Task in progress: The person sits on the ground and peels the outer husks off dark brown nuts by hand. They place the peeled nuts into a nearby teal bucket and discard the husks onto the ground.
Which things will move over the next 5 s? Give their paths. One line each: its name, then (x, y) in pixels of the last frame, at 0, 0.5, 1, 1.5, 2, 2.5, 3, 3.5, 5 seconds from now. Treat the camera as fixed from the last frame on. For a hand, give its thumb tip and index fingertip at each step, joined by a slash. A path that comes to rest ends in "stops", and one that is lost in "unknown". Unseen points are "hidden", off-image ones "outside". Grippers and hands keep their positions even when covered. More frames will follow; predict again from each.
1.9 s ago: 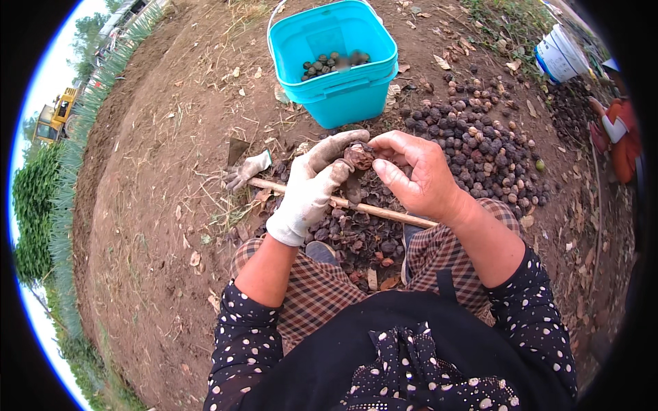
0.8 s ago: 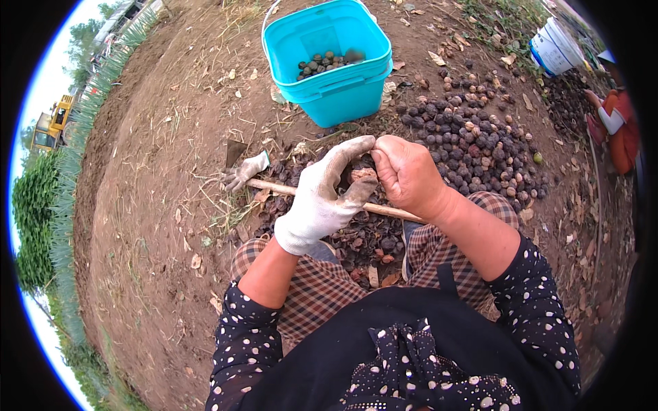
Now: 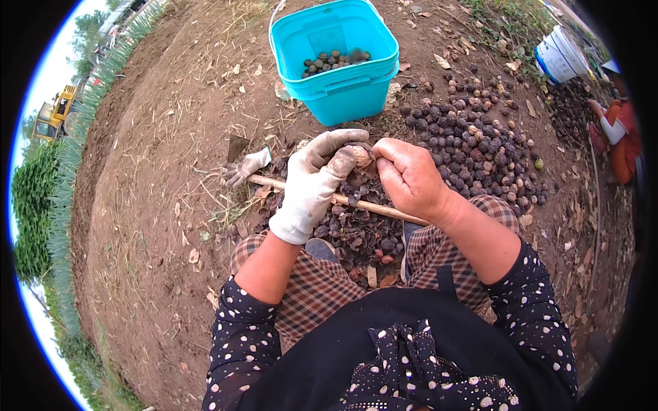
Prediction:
partly husked brown walnut: (358, 156) (361, 159) (357, 158) (353, 163) (355, 176) (354, 172) (360, 181) (361, 171) (363, 169)
left hand: (357, 153)/(360, 135) (364, 160)/(362, 136) (363, 160)/(352, 141) (364, 167)/(353, 141) (357, 185)/(357, 160) (357, 177)/(357, 138) (367, 192)/(368, 149) (361, 179)/(367, 156) (358, 160)/(364, 149)
right hand: (376, 162)/(375, 159) (377, 161)/(380, 159) (371, 170)/(380, 162) (374, 159)/(377, 148) (370, 183)/(375, 177) (365, 179)/(368, 166) (370, 185)/(375, 176) (378, 163)/(378, 161) (396, 163)/(385, 158)

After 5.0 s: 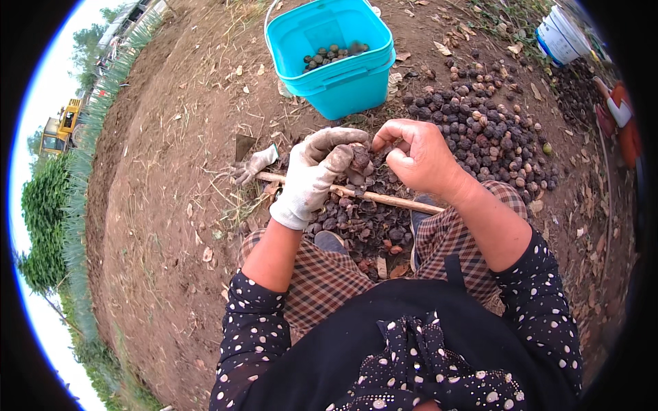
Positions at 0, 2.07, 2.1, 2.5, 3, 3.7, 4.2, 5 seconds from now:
dark brown walnut: hidden (350, 121) (349, 125) (363, 149) (370, 159) (377, 167) (369, 180) (356, 160)
left hand: (351, 150)/(359, 139) (364, 142)/(349, 101) (364, 145)/(347, 101) (367, 170)/(366, 126) (373, 180)/(371, 143) (380, 187)/(379, 146) (374, 193)/(370, 162) (366, 183)/(356, 137)
right hand: (393, 151)/(381, 147) (407, 132)/(396, 138) (404, 135)/(395, 142) (373, 159)/(361, 150) (383, 166)/(350, 153) (388, 164)/(376, 168) (383, 182)/(358, 183) (374, 170)/(361, 173)

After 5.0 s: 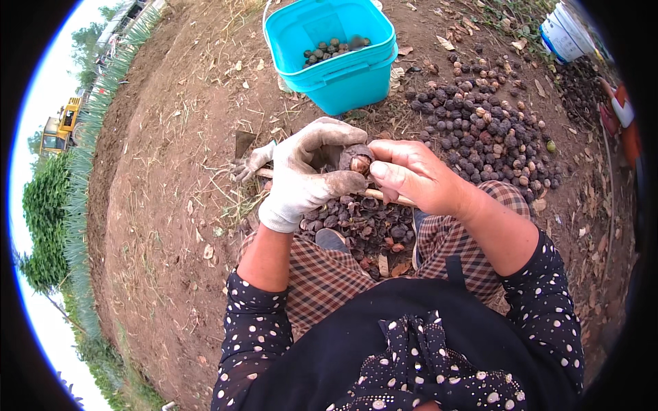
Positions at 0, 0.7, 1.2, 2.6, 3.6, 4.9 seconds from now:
dark brown walnut: (357, 160) (374, 164) (368, 148) (378, 136) (305, 46) hidden
left hand: (368, 184)/(357, 135) (377, 173)/(375, 142) (363, 133)/(365, 117) (354, 120)/(367, 135) (283, 33)/(298, 42) (340, 167)/(340, 159)
right hand: (376, 170)/(363, 174) (378, 172)/(375, 186) (378, 138)/(378, 136) (383, 123)/(380, 115) (470, 59)/(414, 75) (443, 135)/(443, 132)

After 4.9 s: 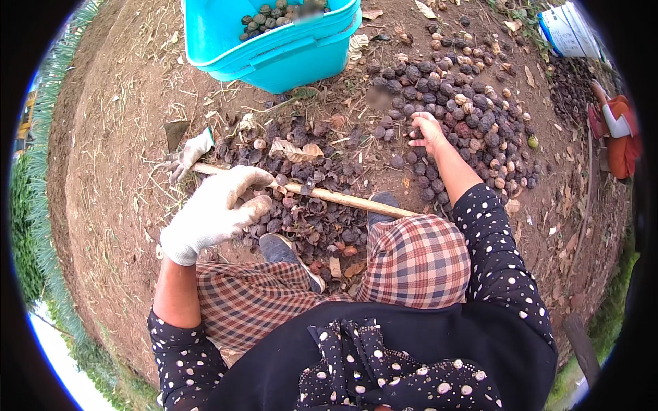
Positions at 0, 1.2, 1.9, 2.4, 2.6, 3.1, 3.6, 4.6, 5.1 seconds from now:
dark brown walnut: hidden hidden hidden (284, 254) (283, 249) (298, 242) (272, 256) (274, 252) (245, 265)
left hand: (267, 204)/(269, 183) (335, 290)/(328, 218) (363, 301)/(367, 220) (309, 274)/(295, 224) (309, 263)/(295, 232) (303, 253)/(298, 234) (295, 265)/(278, 246) (290, 269)/(278, 235) (266, 301)/(218, 250)
right hand: (411, 120)/(410, 116) (326, 280)/(348, 246) (272, 269)/(276, 237) (276, 291)/(266, 229) (297, 268)/(272, 233) (319, 240)/(285, 229) (297, 265)/(261, 252) (297, 254)/(307, 251) (285, 254)/(276, 242)

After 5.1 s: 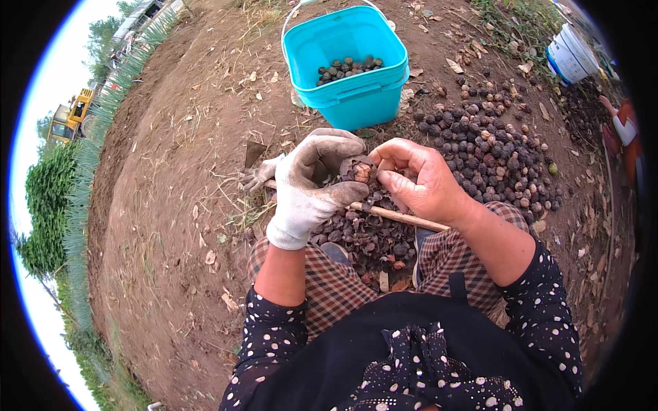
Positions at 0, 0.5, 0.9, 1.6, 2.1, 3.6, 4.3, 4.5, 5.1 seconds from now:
dark brown walnut: (358, 172) (366, 191) (357, 169) (364, 174) (367, 164) (362, 152) (361, 167) (361, 165) (341, 154)
left hand: (370, 191)/(353, 145) (374, 214)/(381, 177) (357, 178)/(358, 145) (368, 189)/(369, 154) (378, 181)/(371, 143) (359, 163)/(355, 129) (371, 167)/(364, 150) (368, 168)/(364, 149) (338, 151)/(343, 136)
right hand: (381, 171)/(374, 170) (385, 197)/(379, 191) (389, 181)/(379, 188) (391, 187)/(373, 181) (376, 166)/(376, 162) (381, 162)/(373, 156) (377, 178)/(361, 144) (377, 176)/(362, 148) (372, 174)/(377, 141)

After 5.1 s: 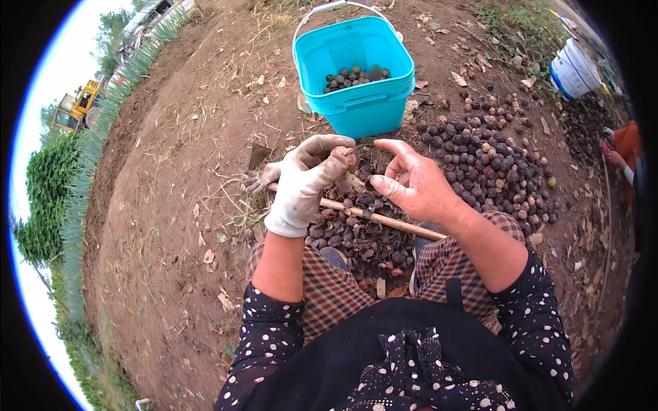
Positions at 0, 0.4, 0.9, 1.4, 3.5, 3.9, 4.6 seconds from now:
dark brown walnut: hidden (414, 156) (377, 147) (371, 170) (386, 173) (367, 168) (375, 164)
left hand: (343, 155)/(347, 142) (337, 49)/(315, 41) (386, 167)/(382, 122) (375, 191)/(384, 150) (376, 170)/(387, 153) (362, 146)/(375, 138) (368, 152)/(383, 142)
right hand: (374, 180)/(380, 148) (427, 108)/(392, 120) (402, 135)/(383, 137) (386, 175)/(376, 184) (393, 183)/(389, 182) (390, 173)/(383, 174) (389, 158)/(385, 180)

